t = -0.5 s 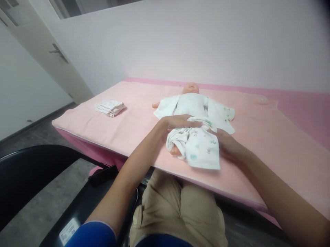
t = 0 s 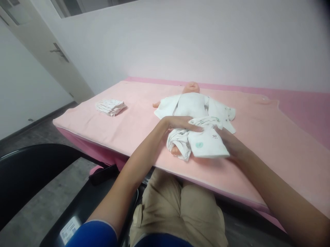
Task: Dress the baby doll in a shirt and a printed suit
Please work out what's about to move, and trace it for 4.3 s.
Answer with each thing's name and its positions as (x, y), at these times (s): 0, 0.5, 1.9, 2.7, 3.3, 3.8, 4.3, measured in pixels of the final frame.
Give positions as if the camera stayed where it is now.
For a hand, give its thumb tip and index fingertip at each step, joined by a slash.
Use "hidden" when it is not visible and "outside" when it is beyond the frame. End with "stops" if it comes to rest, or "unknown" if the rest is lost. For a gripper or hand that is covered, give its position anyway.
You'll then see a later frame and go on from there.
white printed baby suit: (197, 139) (194, 138) (195, 138) (194, 138) (195, 138) (195, 139) (196, 155)
left hand: (203, 132)/(207, 129) (203, 128)/(206, 128) (197, 138)/(207, 130) (195, 139)/(204, 134) (200, 141)/(211, 133) (198, 130)/(200, 125) (193, 147)/(198, 144)
right hand: (211, 127)/(199, 124) (208, 139)/(198, 140) (210, 132)/(202, 139) (213, 136)/(217, 147) (207, 143)/(196, 133) (203, 132)/(207, 132) (200, 163)/(207, 163)

